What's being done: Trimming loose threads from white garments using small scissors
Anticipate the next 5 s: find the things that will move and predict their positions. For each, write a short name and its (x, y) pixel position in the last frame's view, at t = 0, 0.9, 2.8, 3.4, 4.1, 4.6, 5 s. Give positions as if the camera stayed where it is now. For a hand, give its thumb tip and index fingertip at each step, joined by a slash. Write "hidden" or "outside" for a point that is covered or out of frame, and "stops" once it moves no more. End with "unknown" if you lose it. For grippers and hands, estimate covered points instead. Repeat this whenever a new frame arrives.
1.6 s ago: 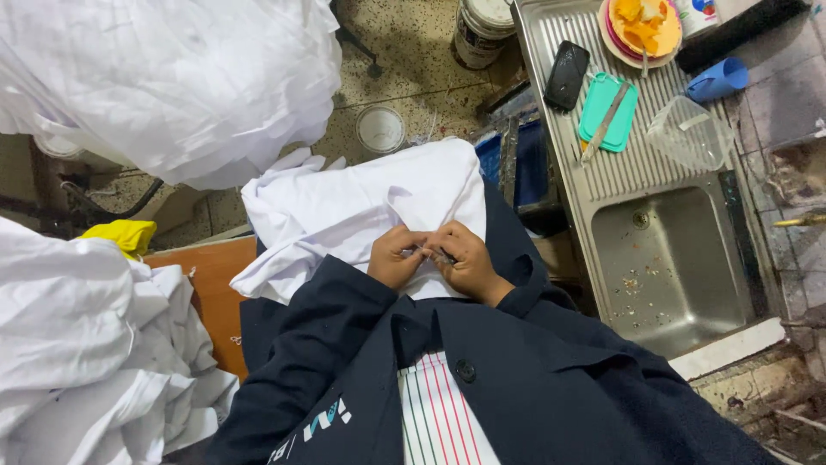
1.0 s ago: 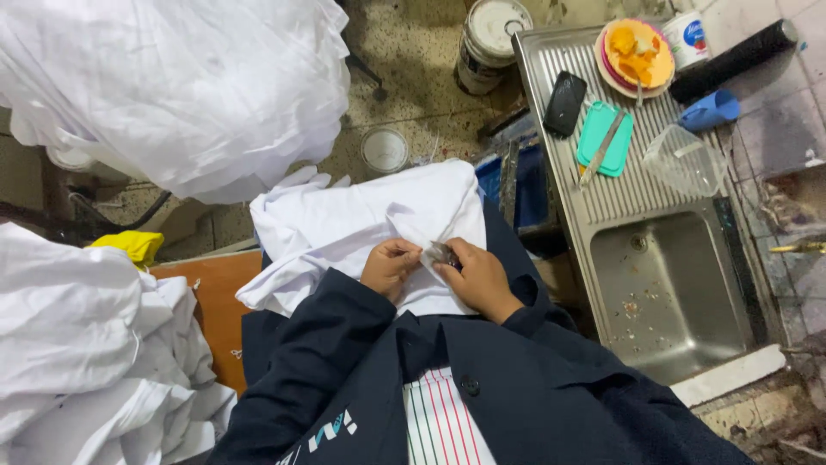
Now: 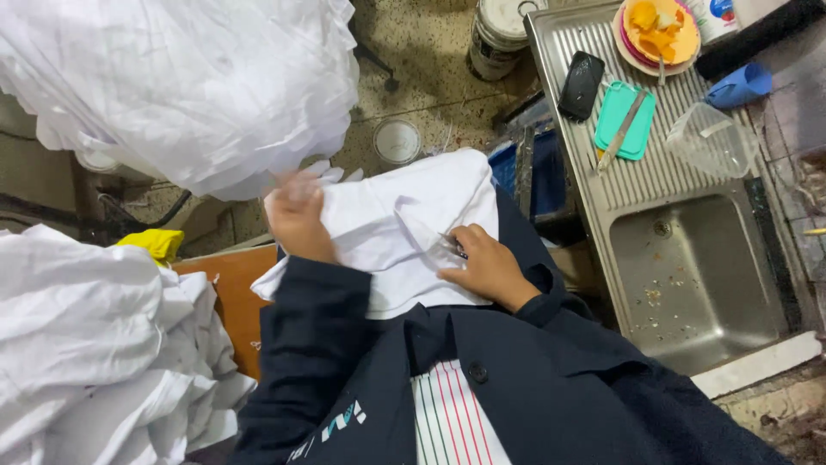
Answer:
white garment: (387, 226) (390, 209) (311, 51) (324, 46) (378, 226) stops
small purple-handled scissors: (454, 245) (471, 283) (422, 244) (532, 85) (549, 218) (526, 230) (548, 213)
left hand: (328, 183)/(297, 187) (444, 235)/(448, 234) (160, 61)/(147, 53) unknown
right hand: (441, 273)/(451, 239) (474, 293)/(466, 288) (397, 221)/(401, 221) (533, 53)/(525, 53) (538, 205)/(538, 215) (510, 222)/(509, 232) (528, 199)/(518, 210)

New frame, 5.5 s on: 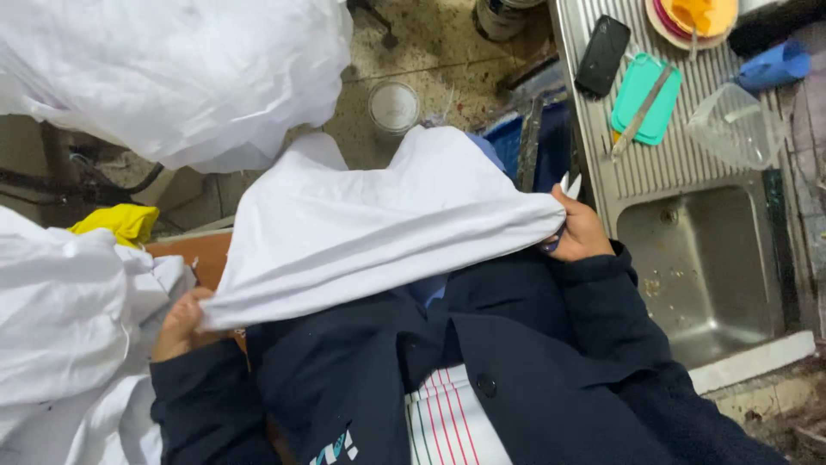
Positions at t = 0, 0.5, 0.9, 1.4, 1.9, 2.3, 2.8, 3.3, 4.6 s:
white garment: (377, 222) (360, 213) (377, 214) (372, 215) (371, 213) (362, 215) (364, 217) (369, 221) (362, 219)
small purple-handled scissors: (564, 211) (541, 223) (545, 238) (534, 246) (504, 238) (496, 243) (517, 249) (519, 233) (483, 242)
left hand: (193, 312)/(207, 293) (162, 325)/(175, 301) (236, 317)/(226, 307) (499, 237)/(500, 252) (492, 246)/(490, 227) (470, 222)/(476, 217) (491, 235)/(488, 235) (504, 223)/(484, 239) (502, 247)/(486, 239)
right hand: (548, 180)/(528, 195) (535, 204)/(513, 199) (536, 221)/(518, 212) (526, 226)/(517, 221) (491, 237)/(491, 229) (480, 255)/(487, 236) (509, 263)/(503, 242) (513, 247)/(515, 222) (478, 252)/(483, 241)

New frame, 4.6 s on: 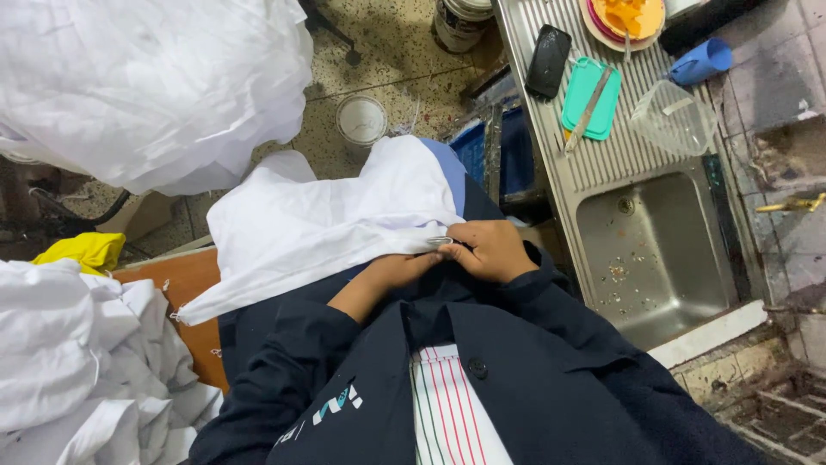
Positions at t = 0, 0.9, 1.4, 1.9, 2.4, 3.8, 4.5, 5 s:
small purple-handled scissors: (445, 240) (427, 248) (410, 254) (406, 253) (391, 261) (356, 275) (339, 284) (326, 288)
left hand: (463, 243)/(450, 238) (435, 248)/(419, 265) (427, 260)/(422, 246) (377, 263)/(381, 265) (378, 272)/(373, 257) (345, 290)/(340, 275) (358, 296)/(349, 270) (298, 295)/(303, 295)
right hand: (440, 250)/(446, 239) (421, 257)/(430, 249) (406, 263)/(413, 253) (390, 262)/(394, 256) (385, 270)/(394, 261) (344, 284)/(362, 276) (326, 297)/(343, 285) (309, 298)/(328, 293)

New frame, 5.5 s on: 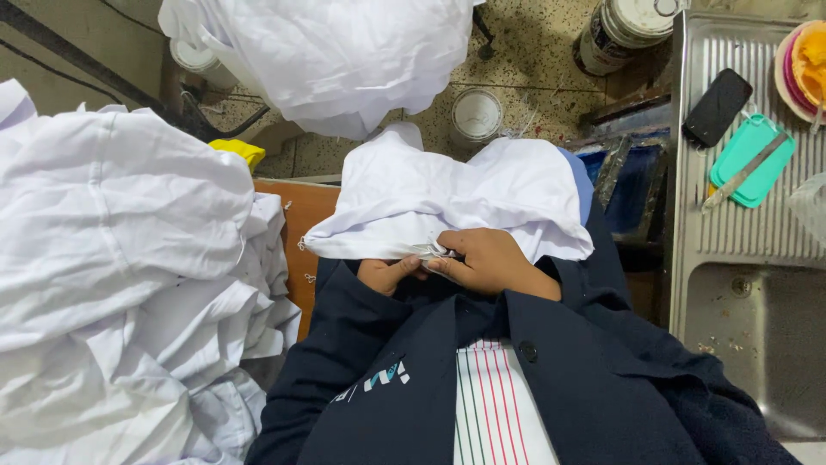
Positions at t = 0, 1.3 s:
left hand: (418, 258)/(414, 248) (436, 256)/(427, 238)

